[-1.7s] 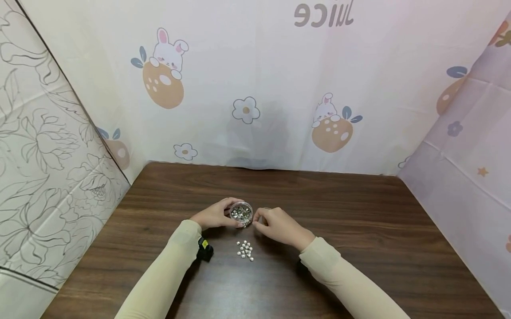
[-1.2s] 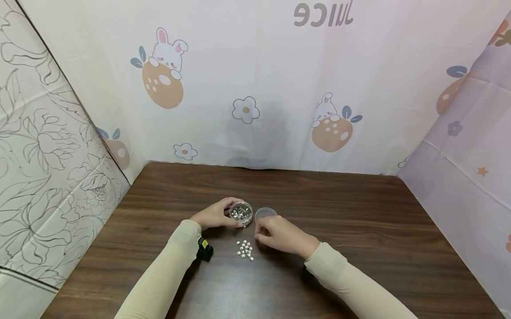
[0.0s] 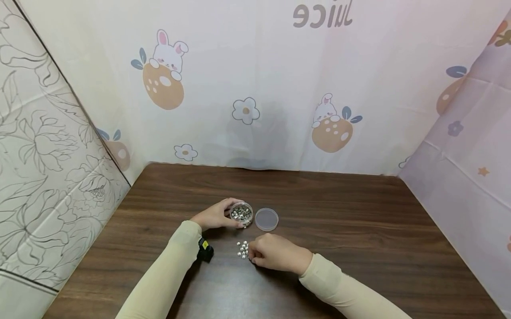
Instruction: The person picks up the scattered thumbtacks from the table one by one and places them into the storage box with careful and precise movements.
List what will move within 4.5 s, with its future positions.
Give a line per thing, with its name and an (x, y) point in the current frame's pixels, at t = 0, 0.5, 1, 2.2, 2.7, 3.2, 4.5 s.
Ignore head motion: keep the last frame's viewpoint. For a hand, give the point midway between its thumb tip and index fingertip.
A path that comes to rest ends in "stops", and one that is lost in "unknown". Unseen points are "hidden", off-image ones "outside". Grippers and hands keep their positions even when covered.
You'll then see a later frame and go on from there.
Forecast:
silver thumbtack: (251, 260) (251, 258) (252, 239) (245, 210) hidden hidden hidden
right hand: (261, 262) (260, 259) (260, 240) (252, 212) (252, 214) (257, 229) (257, 249)

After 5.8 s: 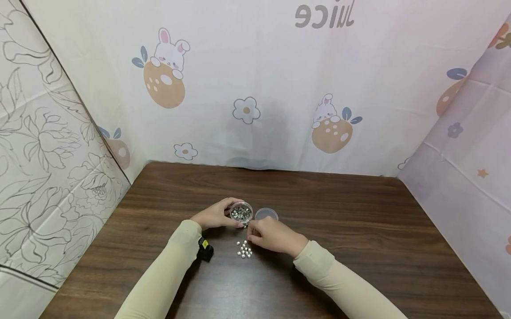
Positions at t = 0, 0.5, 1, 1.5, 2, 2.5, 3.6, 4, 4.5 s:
silver thumbtack: (248, 237) (250, 227) (248, 214) (246, 209) hidden hidden hidden hidden hidden
right hand: (257, 240) (258, 230) (256, 216) (254, 212) (254, 214) (255, 229) (253, 243) stops

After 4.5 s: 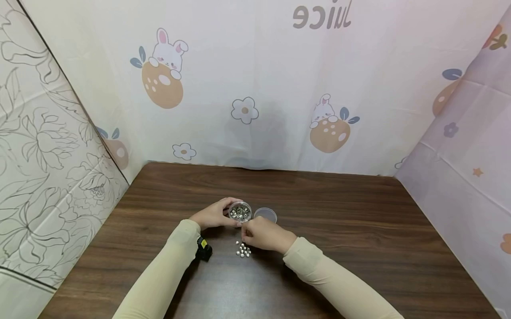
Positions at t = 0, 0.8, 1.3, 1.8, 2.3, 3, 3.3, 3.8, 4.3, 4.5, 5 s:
silver thumbtack: (243, 238) (248, 221) (246, 211) (241, 207) hidden hidden hidden hidden hidden hidden hidden
right hand: (252, 241) (254, 224) (254, 214) (248, 210) (250, 212) (255, 238) (255, 248) stops

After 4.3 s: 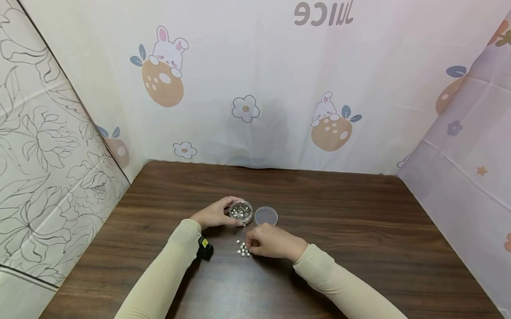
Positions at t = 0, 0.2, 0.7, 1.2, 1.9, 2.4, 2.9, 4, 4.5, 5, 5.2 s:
silver thumbtack: (249, 250) (249, 250) (249, 247) (247, 242) (248, 215) (246, 210) hidden hidden hidden hidden hidden
right hand: (258, 252) (258, 252) (257, 249) (256, 243) (255, 217) (253, 211) (252, 214) (257, 246) stops

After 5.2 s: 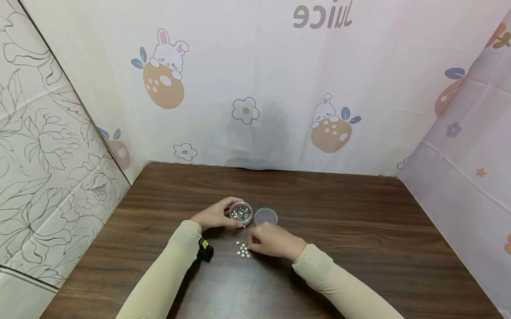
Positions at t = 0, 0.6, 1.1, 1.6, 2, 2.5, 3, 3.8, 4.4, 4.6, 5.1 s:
silver thumbtack: (250, 246) (249, 242) (249, 228) (248, 212) (246, 209) (242, 210) hidden hidden hidden hidden hidden
right hand: (259, 249) (257, 242) (256, 230) (256, 214) (254, 211) (250, 211) (251, 218) (256, 253) stops

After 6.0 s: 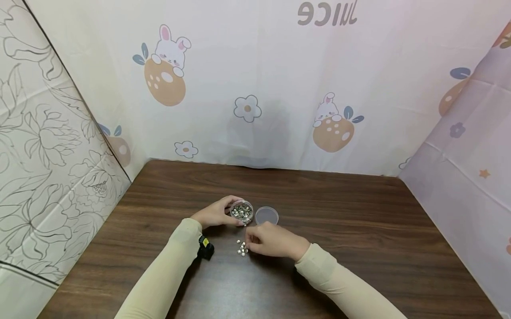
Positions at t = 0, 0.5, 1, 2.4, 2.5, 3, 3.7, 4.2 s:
silver thumbtack: (248, 246) (248, 225) (246, 213) hidden hidden hidden hidden hidden
right hand: (257, 247) (255, 228) (253, 215) (252, 230) (252, 233) (253, 250) (252, 256) (251, 257)

